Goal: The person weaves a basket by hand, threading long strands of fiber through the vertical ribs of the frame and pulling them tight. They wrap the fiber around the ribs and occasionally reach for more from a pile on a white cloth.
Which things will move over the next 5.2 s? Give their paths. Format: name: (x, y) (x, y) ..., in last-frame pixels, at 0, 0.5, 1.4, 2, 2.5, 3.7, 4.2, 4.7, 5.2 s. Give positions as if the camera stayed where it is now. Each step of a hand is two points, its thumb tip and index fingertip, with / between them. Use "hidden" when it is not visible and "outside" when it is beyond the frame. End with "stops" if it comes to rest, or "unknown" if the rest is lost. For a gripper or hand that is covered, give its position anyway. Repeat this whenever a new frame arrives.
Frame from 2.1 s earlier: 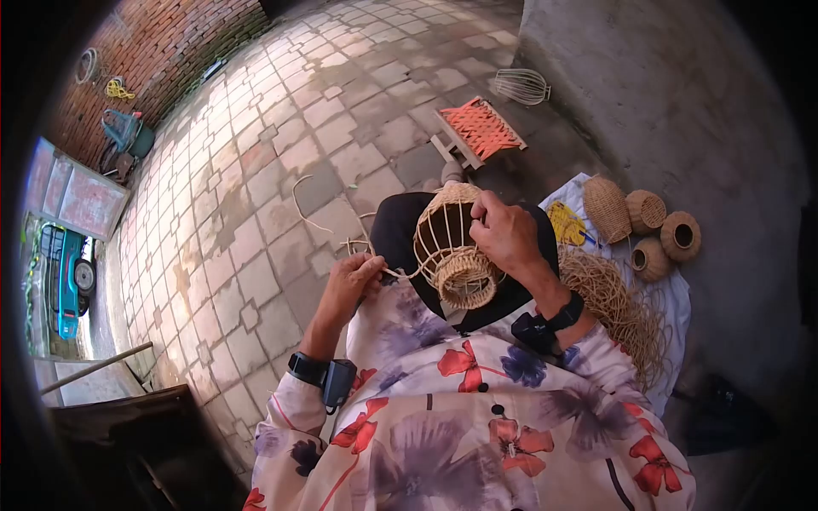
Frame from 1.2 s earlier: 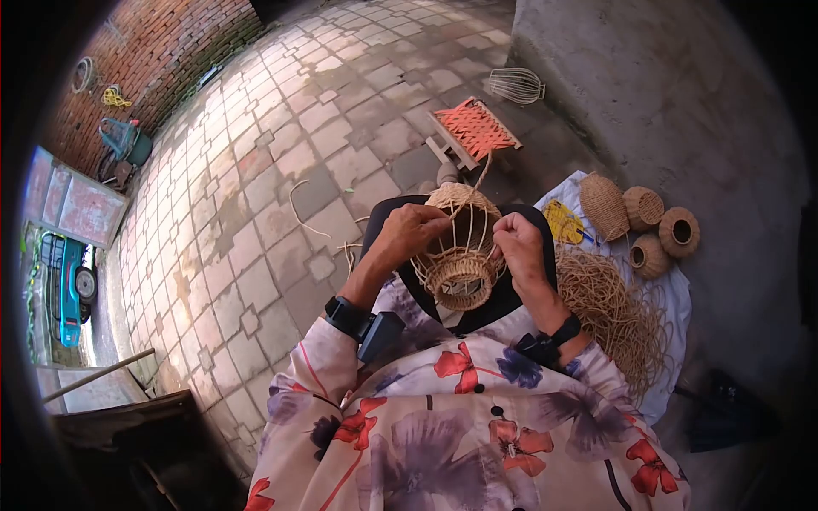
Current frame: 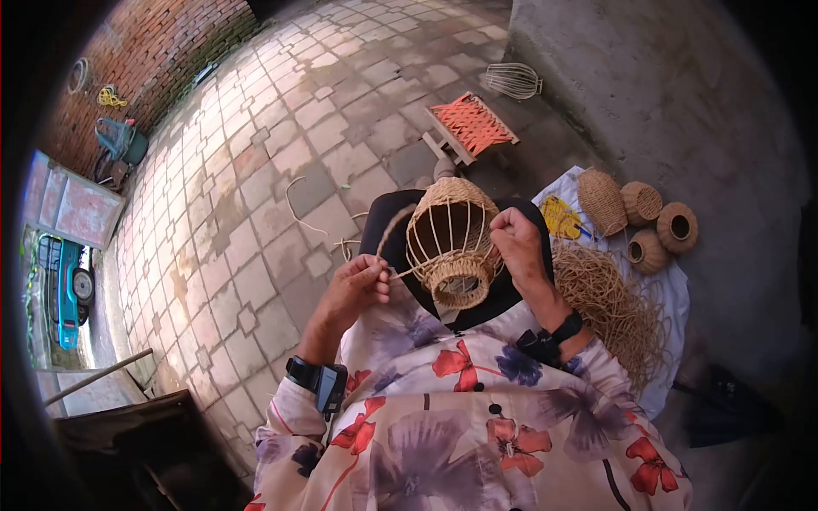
long tan fiber weaving strand: (394, 276) (388, 261) (423, 216) (414, 254) (429, 236) (417, 256) (412, 239) (376, 238) (409, 229)
left hand: (378, 264)/(386, 263) (369, 251)/(372, 255) (422, 226)/(419, 212) (407, 246)/(405, 246) (430, 237)/(427, 240) (408, 263)/(405, 256) (398, 250)/(396, 245) (351, 233)/(353, 225) (416, 232)/(415, 238)
right hand: (494, 232)/(494, 230) (450, 224)/(453, 215) (487, 220)/(488, 216) (488, 220)/(490, 218) (495, 223)/(497, 221) (472, 207)/(482, 197) (494, 204)/(492, 202) (499, 224)/(497, 222) (496, 230)/(493, 229)

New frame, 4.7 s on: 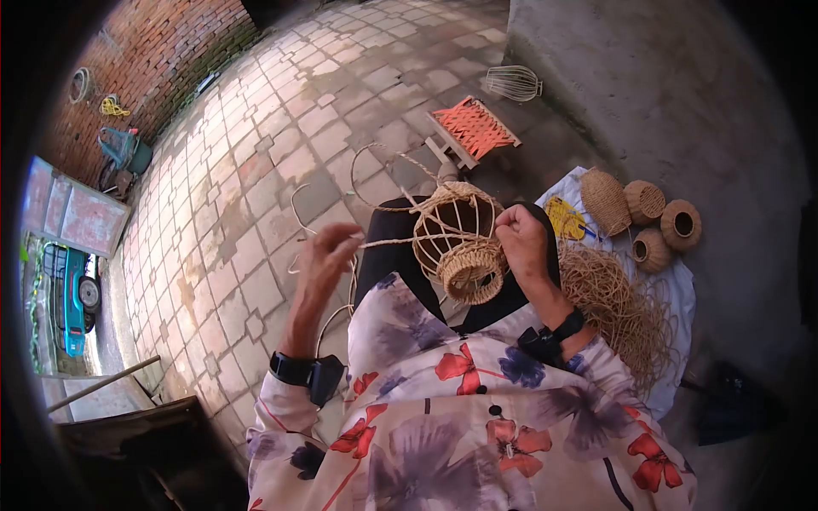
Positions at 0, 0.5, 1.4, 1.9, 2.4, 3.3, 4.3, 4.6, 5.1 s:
long tan fiber weaving strand: (381, 243) (413, 233) (447, 204) (413, 253) (432, 221) (365, 256) (332, 306) (365, 285) (403, 205)
left hand: (356, 238)/(358, 231) (420, 236)/(419, 243) (452, 231)/(448, 214) (401, 262)/(408, 257) (434, 235)/(433, 237) (339, 282)/(325, 275) (264, 310)/(268, 311) (310, 258)/(310, 258) (430, 235)/(429, 228)
right hand: (502, 227)/(500, 224) (499, 232)/(496, 231) (498, 234)/(496, 232) (499, 233)/(498, 232) (500, 233)/(499, 233) (504, 242)/(503, 241) (472, 219)/(473, 211) (474, 221)/(471, 216) (494, 229)/(496, 228)

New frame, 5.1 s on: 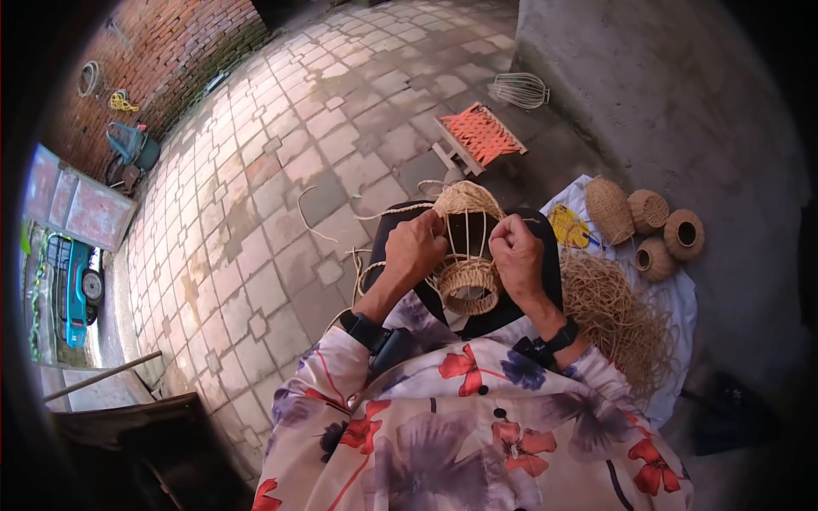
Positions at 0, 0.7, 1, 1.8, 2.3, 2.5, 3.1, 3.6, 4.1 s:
long tan fiber weaving strand: (409, 210) (434, 268) (458, 240) (385, 257) (392, 266) (428, 263) (412, 229) (422, 213) (437, 258)
left hand: (435, 240)/(435, 233) (436, 251)/(434, 251) (443, 232)/(441, 223) (354, 269)/(347, 253) (436, 282)/(436, 276) (425, 266)/(425, 261) (421, 232)/(427, 237) (436, 235)/(431, 229) (431, 260)/(428, 259)
right hand: (498, 236)/(500, 235) (511, 236)/(512, 235) (520, 241)/(521, 240) (520, 223)/(530, 216) (492, 216)/(490, 211) (498, 230)/(497, 226) (509, 237)/(508, 235) (510, 239)/(509, 237) (513, 235)/(514, 232)

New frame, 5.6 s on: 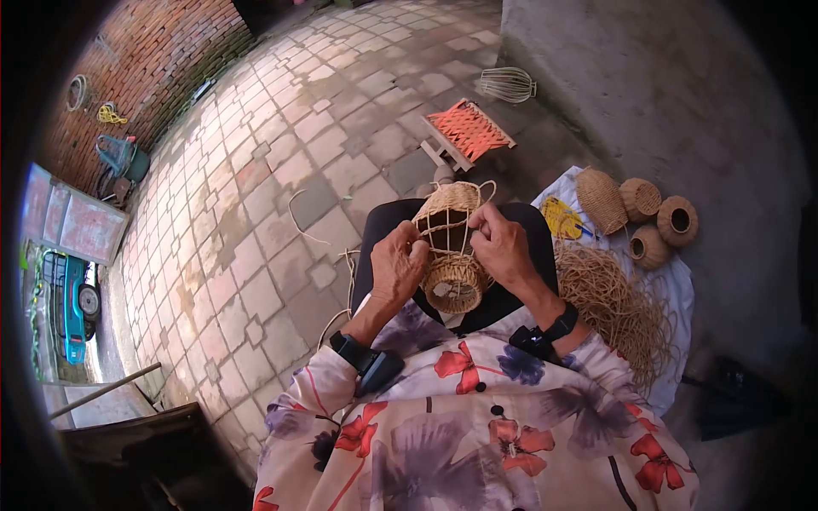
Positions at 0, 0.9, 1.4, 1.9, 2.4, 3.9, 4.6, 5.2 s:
long tan fiber weaving strand: (442, 227) (455, 226) (445, 239) (377, 245) (406, 228) (347, 263) (397, 249) (419, 192)
left hand: (419, 242)/(415, 242) (434, 230)/(430, 220) (426, 251)/(422, 229) (351, 269)/(341, 256) (392, 234)/(388, 233) (290, 292)/(289, 281) (395, 249)/(406, 249) (437, 232)/(430, 217)
right hand: (475, 232)/(478, 221) (478, 233)/(481, 225) (476, 234)/(481, 227) (478, 233)/(484, 226) (481, 232)/(487, 227) (500, 240)/(504, 236) (451, 219)/(461, 207) (486, 228)/(494, 225)

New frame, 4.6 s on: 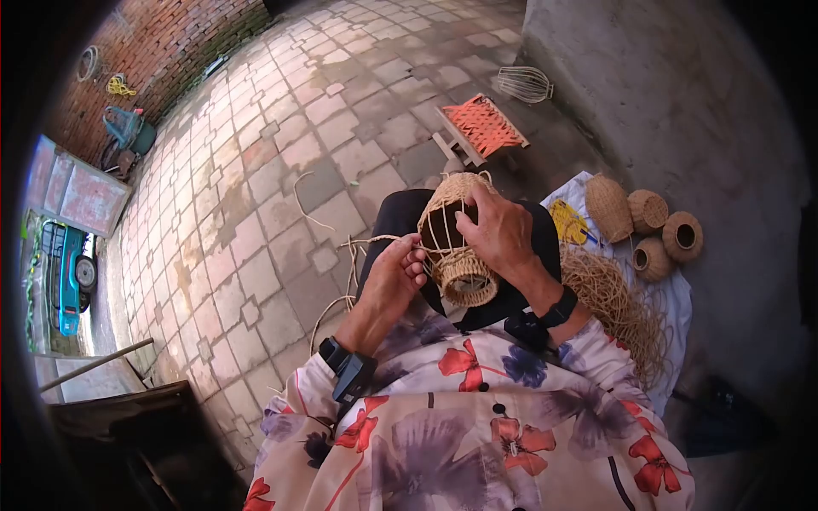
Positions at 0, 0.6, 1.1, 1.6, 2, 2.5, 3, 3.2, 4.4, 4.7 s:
long tan fiber weaving strand: (406, 239) (434, 182) (438, 221) (413, 195) (439, 215) (461, 215) (375, 244) (361, 274) (435, 211) (437, 215)
left hand: (404, 238)/(415, 239) (449, 225)/(443, 208) (435, 234)/(438, 216) (410, 212)/(418, 214) (436, 225)/(442, 222) (456, 219)/(459, 202) (335, 261)/(337, 251) (302, 276)/(308, 278) (426, 222)/(426, 207) (428, 217)/(426, 210)
right hand: (465, 213)/(476, 202) (498, 225)/(507, 222) (502, 224)/(514, 220) (510, 225)/(516, 226) (510, 226)/(516, 227) (491, 223)/(497, 210) (490, 220)/(491, 207) (490, 228)/(489, 216) (508, 220)/(507, 215) (507, 219)/(508, 215)

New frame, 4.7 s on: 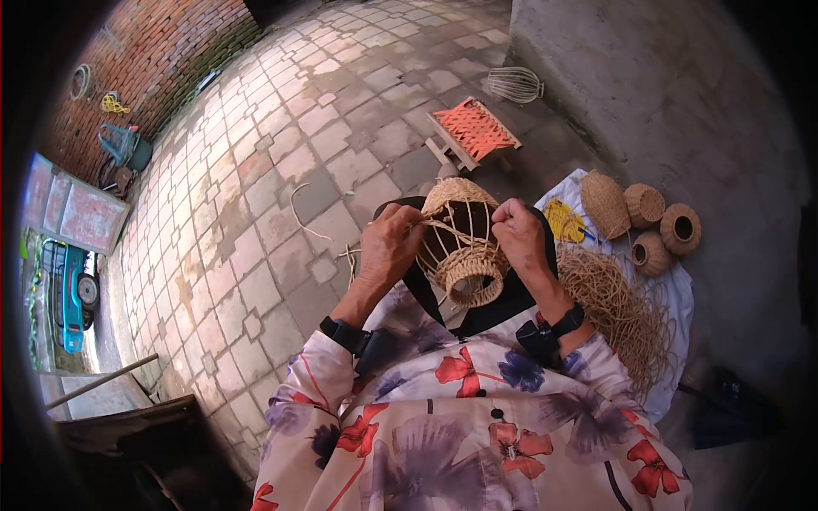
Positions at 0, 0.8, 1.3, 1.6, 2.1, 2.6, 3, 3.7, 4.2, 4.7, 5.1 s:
long tan fiber weaving strand: (429, 224) (404, 255) (414, 238) (419, 220) (422, 228) (416, 224) (426, 215) (417, 209) stops
left hand: (420, 226)/(418, 219) (427, 268)/(432, 266) (428, 242)/(432, 243) (435, 243)/(429, 229) (421, 264)/(417, 250) (423, 250)/(425, 249) (437, 238)/(434, 225) (424, 262)/(422, 256) (428, 281)/(433, 272) (432, 273)/(435, 260) (428, 274)/(431, 263)
right hand: (499, 224)/(500, 219) (500, 227)/(499, 224) (501, 232)/(500, 229) (499, 237)/(498, 234) (502, 242)/(503, 239) (483, 214)/(486, 206) (505, 227)/(505, 223) stops

